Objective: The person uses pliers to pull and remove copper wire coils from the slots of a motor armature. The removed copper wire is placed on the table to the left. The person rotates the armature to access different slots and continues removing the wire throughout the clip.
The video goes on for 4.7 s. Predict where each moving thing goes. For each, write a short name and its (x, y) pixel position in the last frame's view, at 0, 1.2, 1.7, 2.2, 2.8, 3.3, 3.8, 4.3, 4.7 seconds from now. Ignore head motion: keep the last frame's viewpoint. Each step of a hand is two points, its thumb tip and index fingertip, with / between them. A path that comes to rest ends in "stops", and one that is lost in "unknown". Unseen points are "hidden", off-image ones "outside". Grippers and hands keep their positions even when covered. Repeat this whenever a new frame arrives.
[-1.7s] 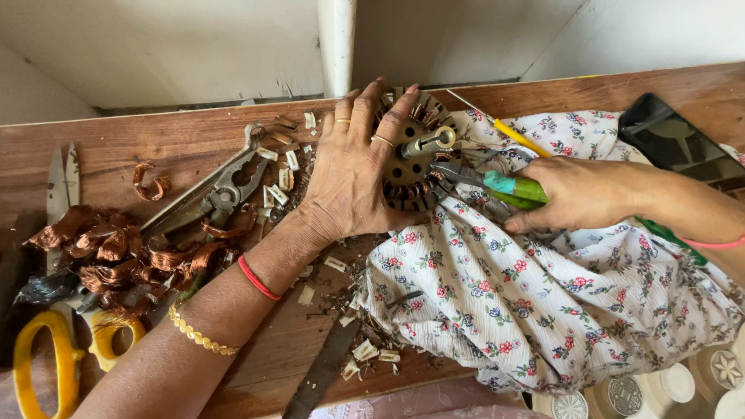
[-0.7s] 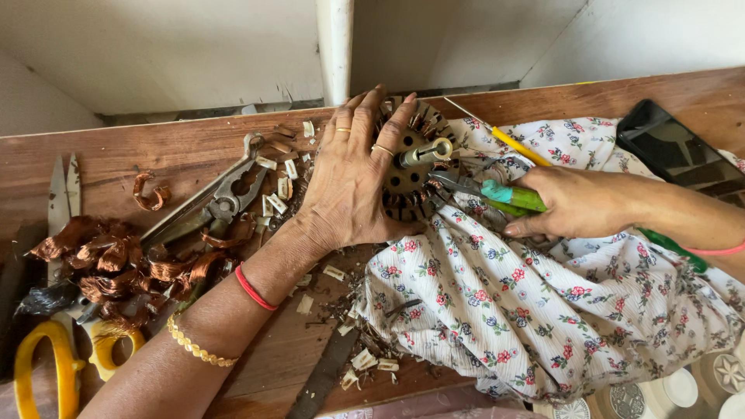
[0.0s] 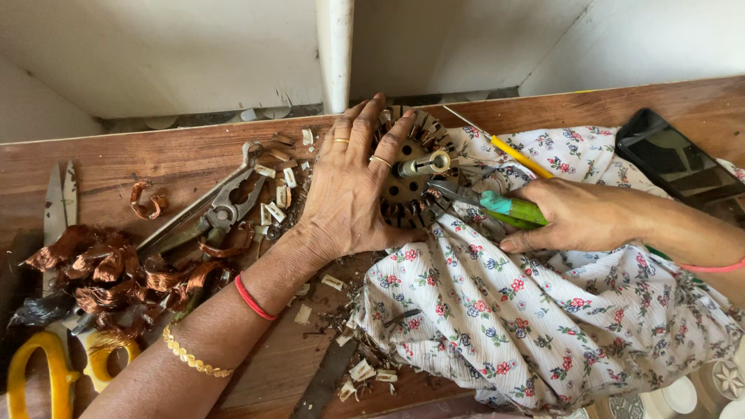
left hand: (424, 232)/(409, 105) (422, 233)/(409, 109) (421, 232)/(410, 109) (423, 235)/(401, 103) (438, 234)/(400, 100) (425, 227)/(385, 100) (427, 230)/(391, 97) stops
right hand: (501, 253)/(530, 231) (501, 252)/(522, 222) (502, 252)/(525, 219) (502, 249)/(518, 217) (500, 250)/(524, 218) (500, 251)/(523, 219) (502, 251)/(521, 220) (505, 251)/(521, 218) (502, 243)/(528, 242)

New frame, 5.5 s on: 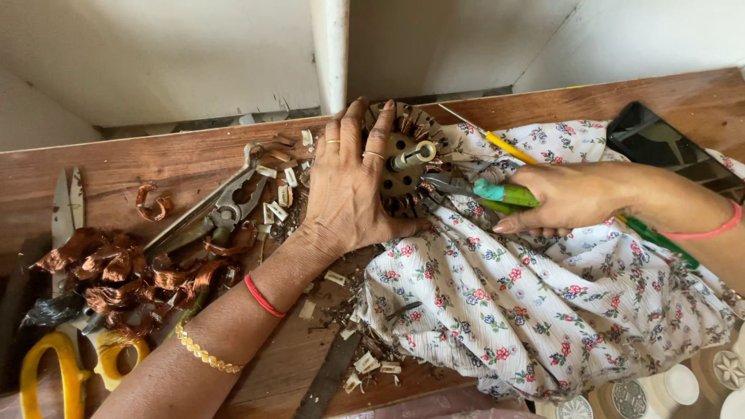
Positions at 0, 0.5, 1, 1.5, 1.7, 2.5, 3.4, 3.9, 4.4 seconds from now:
right hand: (494, 236)/(519, 226) (493, 237)/(519, 215) (496, 241)/(518, 225) (503, 232)/(504, 216) (491, 230)/(513, 223) (491, 236)/(518, 216) (497, 236)/(509, 217) (501, 235)/(512, 221) (507, 223)/(516, 234)

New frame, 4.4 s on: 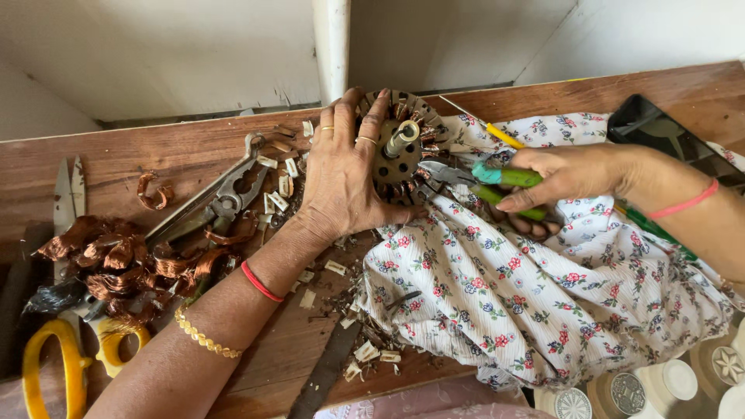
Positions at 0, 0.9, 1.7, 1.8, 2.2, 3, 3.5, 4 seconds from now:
round slotted motor armature with shaft: (393, 150) (396, 145) (454, 162) (454, 162) (454, 162) (403, 150) (408, 129) (426, 153)
green-handled cutting pliers: (485, 183) (541, 159) (529, 186) stops
left hand: (411, 212)/(380, 85) (426, 210)/(373, 82) (251, 57)/outside (275, 51)/(460, 3) (385, 93)/(462, 60) (422, 136)/(386, 97) (393, 80)/(375, 47) (394, 77)/(395, 76)
right hand: (503, 213)/(512, 224) (529, 207)/(533, 198) (497, 131)/(504, 75) (514, 166)/(541, 70) (496, 136)/(489, 22) (458, 113)/(445, 101) (478, 102)/(466, 112) (490, 107)/(496, 120)

